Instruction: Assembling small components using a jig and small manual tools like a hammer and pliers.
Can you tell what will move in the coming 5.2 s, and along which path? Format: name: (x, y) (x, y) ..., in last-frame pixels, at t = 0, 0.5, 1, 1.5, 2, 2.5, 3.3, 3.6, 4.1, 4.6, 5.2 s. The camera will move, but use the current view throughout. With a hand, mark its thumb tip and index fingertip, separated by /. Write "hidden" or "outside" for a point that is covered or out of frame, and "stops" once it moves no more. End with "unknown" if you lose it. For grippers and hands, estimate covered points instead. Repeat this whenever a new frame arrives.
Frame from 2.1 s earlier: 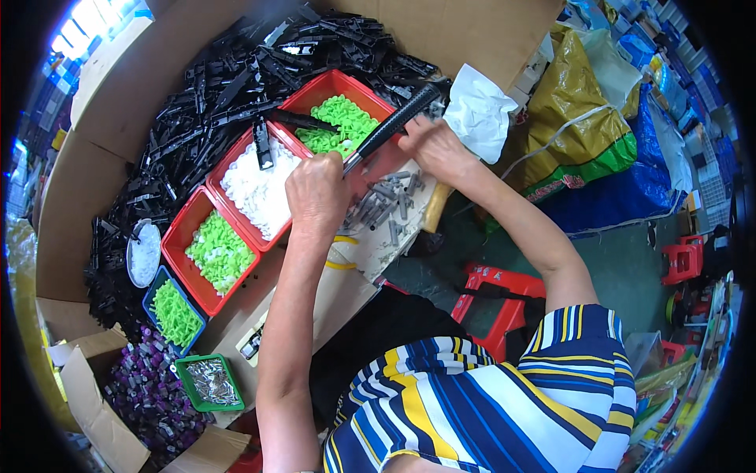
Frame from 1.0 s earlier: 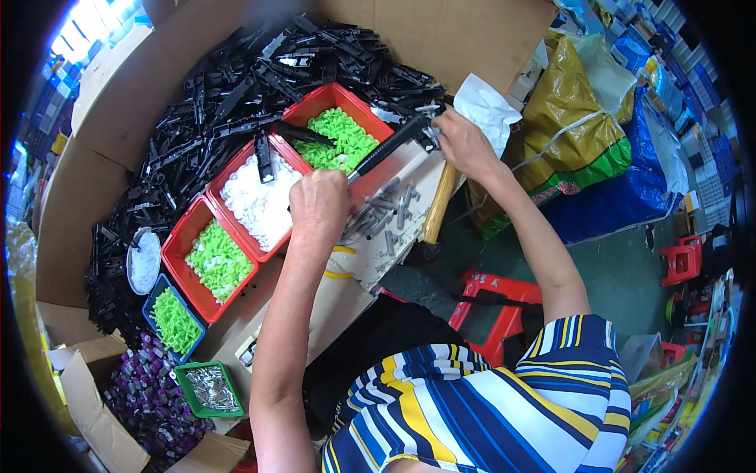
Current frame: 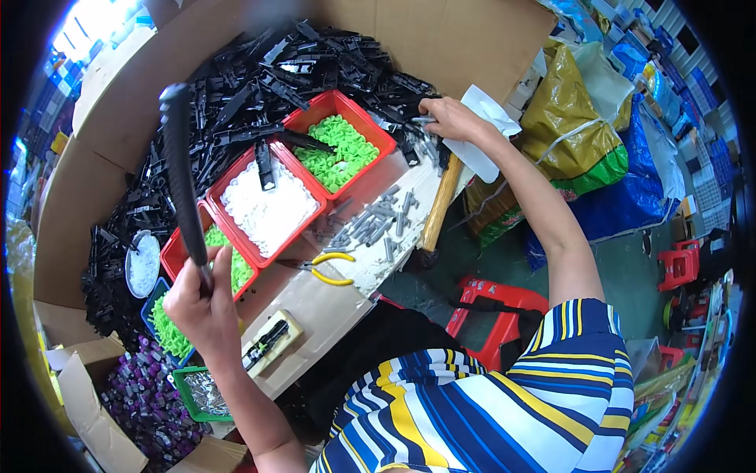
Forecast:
black-handled mallet with yellow tip: (191, 225) (179, 286) (181, 288) (189, 319) (321, 316) (283, 187) (273, 200) stops
small gray plastic tube: hidden hidden hidden hidden hidden hidden hidden hidden (398, 258) (365, 247) (341, 254)
narrow black plastic strip: (443, 155) (428, 172) (414, 198) (406, 204) (416, 151) stops
left hand: (226, 248)/(218, 256) (215, 301)/(211, 307) (218, 305)/(214, 311) (225, 333)/(222, 339) (305, 332)/(303, 330) (285, 322)/(256, 294) (239, 378)/(222, 374) (228, 373)/(213, 370) (212, 393)/(199, 388) (177, 366)/(170, 363) (151, 346)/(150, 347)
right hand: (431, 124)/(427, 111) (416, 147)/(417, 136) (412, 158)/(409, 145) (422, 182)/(409, 178) (376, 285)/(344, 249) (314, 192)/(305, 173) (390, 233)/(381, 225) (398, 222)/(388, 217) (410, 250)/(390, 246) (376, 246)/(359, 242) (343, 262)/(334, 256)

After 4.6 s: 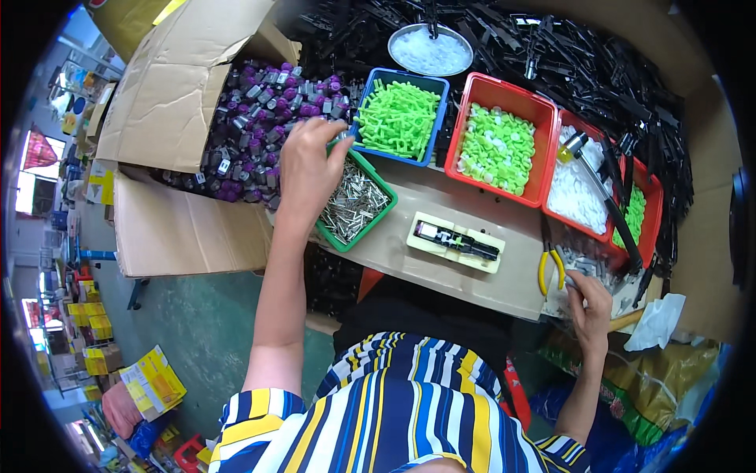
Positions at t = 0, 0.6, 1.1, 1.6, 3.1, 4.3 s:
small gray plastic tube: (569, 281) (565, 268) (486, 242) (448, 223) (530, 186) (494, 197)
green plastic plunger rod: hidden (365, 106) (492, 202) (460, 197) hidden (461, 189)
left hand: (346, 140)/(342, 129) (353, 98)/(346, 96) (467, 189)/(468, 183) (444, 192)/(439, 188) (416, 42)/(412, 37) (444, 179)/(445, 173)
right hand: (573, 290)/(572, 275) (559, 273)/(558, 261) (483, 250)/(476, 233) (458, 237)/(463, 224) (538, 195)/(541, 175) (502, 210)/(511, 195)

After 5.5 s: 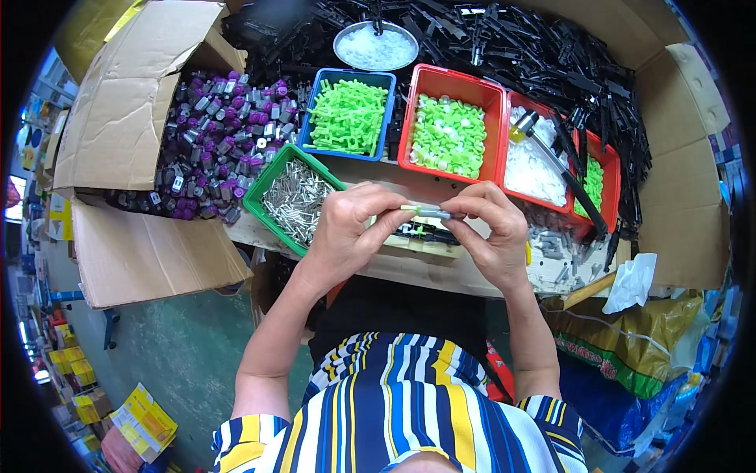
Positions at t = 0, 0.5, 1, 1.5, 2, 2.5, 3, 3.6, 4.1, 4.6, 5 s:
small gray plastic tube: (433, 213) (425, 219) (436, 229) (447, 236) (453, 238) (449, 236) (450, 236) (446, 234) (451, 235) (451, 235) hidden
green plastic plunger rod: (410, 209) (405, 214) (416, 225) (425, 231) (430, 232) (429, 232) (426, 230) (426, 230) (424, 231) (424, 231) hidden
black plastic casing cover: (566, 141) (566, 141) (566, 141) (566, 141) (566, 141) (566, 141) (566, 141) (566, 141) (566, 141) (577, 138) (434, 225)
left hand: (406, 214)/(405, 205) (405, 220)/(401, 217) (409, 228)/(408, 219) (409, 234)/(413, 214) (410, 254)/(417, 236) (412, 253)/(419, 235) (411, 253)/(418, 237) (412, 253)/(416, 235) (403, 253)/(412, 237) (399, 246)/(406, 227) (414, 220)/(418, 201)
right hand: (445, 224)/(444, 204) (444, 237)/(440, 217) (448, 248)/(452, 229) (462, 254)/(466, 236) (467, 255)/(472, 238) (463, 254)/(468, 237) (455, 256)/(460, 235) (456, 254)/(459, 239) (517, 201)/(522, 186) (576, 157)/(581, 144) (450, 244)/(447, 212)

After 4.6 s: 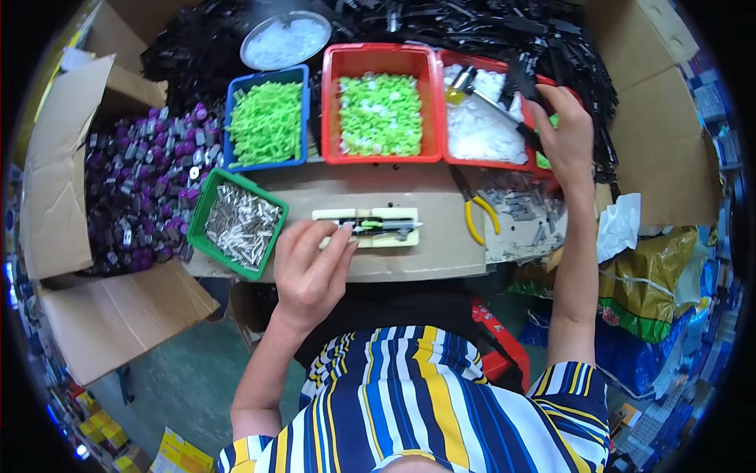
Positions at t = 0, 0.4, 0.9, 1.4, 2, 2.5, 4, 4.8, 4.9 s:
black-handled mallet with yellow tip: (519, 125) (519, 125) (519, 125) (519, 125) (519, 125) (523, 125) (482, 246) (431, 230) (431, 230)
black plastic casing cover: (527, 86) (367, 224) (368, 226) (354, 227) (364, 225) stops
left hand: (348, 246)/(347, 227) (347, 222)/(349, 199) (304, 239)/(278, 207) (315, 260)/(303, 244) (370, 248)/(367, 228) (369, 245)/(367, 227) (385, 258)/(380, 230) (370, 259)/(368, 235) (362, 256)/(361, 232)
right hand: (530, 107)/(533, 92) (396, 237)/(384, 204) (393, 242)/(391, 211) (384, 240)/(379, 215) (414, 211)/(413, 180) (530, 134)/(538, 119) (458, 258)/(479, 251) (425, 239)/(443, 228) (427, 240)/(445, 229)

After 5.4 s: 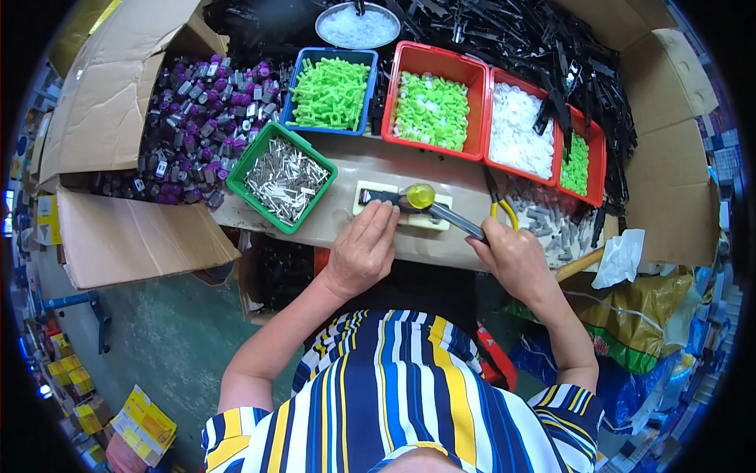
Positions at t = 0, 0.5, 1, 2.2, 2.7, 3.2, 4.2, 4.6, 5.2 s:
black-handled mallet with yellow tip: (483, 235) (506, 233) (517, 250) (502, 248) (536, 134) (518, 162) stops
yellow-handled pliers: (497, 202) (497, 202) (497, 202) (497, 202) (497, 202) (499, 205) (487, 227) (469, 221) (483, 232)
black casing half with fitted mechanism: (402, 206) (402, 206) (402, 206) (402, 206) (421, 208) (410, 183) (420, 231) (444, 232) (416, 230)
black plastic casing cover: (402, 201) (406, 202) (405, 202) (405, 201) (420, 205) (409, 184) (418, 230) (441, 232) (414, 230)
left hand: (385, 234)/(395, 209) (394, 230)/(405, 207) (396, 227)/(409, 205) (398, 229)/(408, 205) (420, 213)/(420, 193) (412, 172)/(417, 153) (446, 250)/(447, 220) (466, 251)/(455, 241) (437, 251)/(426, 224)
right hand: (474, 242)/(492, 240) (489, 238)/(509, 238) (500, 255)/(518, 255) (491, 251)/(506, 252) (528, 140)/(543, 135) (492, 230)/(508, 231) (492, 253)/(507, 265) (451, 255)/(454, 260) (469, 254)/(457, 234)

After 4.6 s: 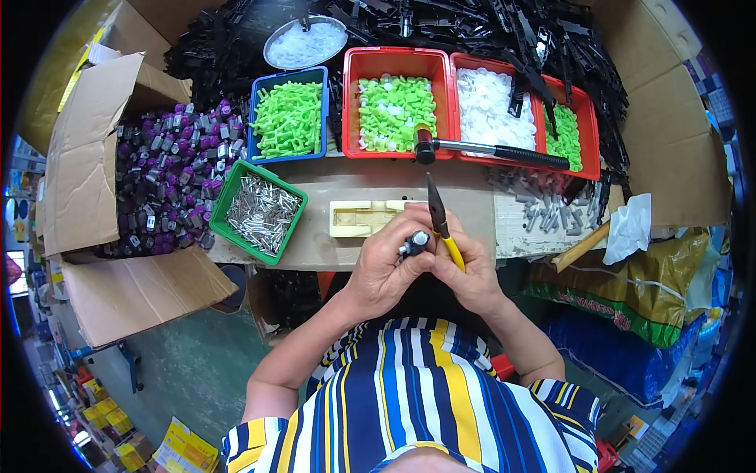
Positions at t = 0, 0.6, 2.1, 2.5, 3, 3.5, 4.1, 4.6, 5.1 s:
yellow-handled pliers: (442, 227) (453, 236) (444, 260) (433, 262) (407, 265) (426, 244) (462, 211) (471, 209) (474, 209)
black casing half with fitted mechanism: (412, 246) (385, 249) (392, 266) (393, 263) (376, 264) (340, 287) hidden hidden hidden
black plastic casing cover: (413, 244) (384, 247) (392, 265) (394, 261) (375, 262) (340, 287) hidden hidden hidden
empty black plastic casing half: hidden hidden hidden hidden hidden hidden hidden (245, 84) (224, 85)
left hand: (439, 262)/(433, 249) (408, 266)/(397, 238) (391, 280)/(403, 287) (416, 291)/(401, 262) (395, 291)/(390, 255) (297, 277)/(361, 282) (297, 275)/(293, 270) (232, 90)/(235, 79) (203, 108)/(198, 100)
right hand: (429, 265)/(436, 268) (452, 258)/(437, 240) (466, 275)/(470, 261) (462, 275)/(441, 246) (440, 285)/(436, 259) (450, 266)/(451, 241) (484, 229)/(489, 208) (487, 226)/(495, 203) (488, 228)/(496, 204)

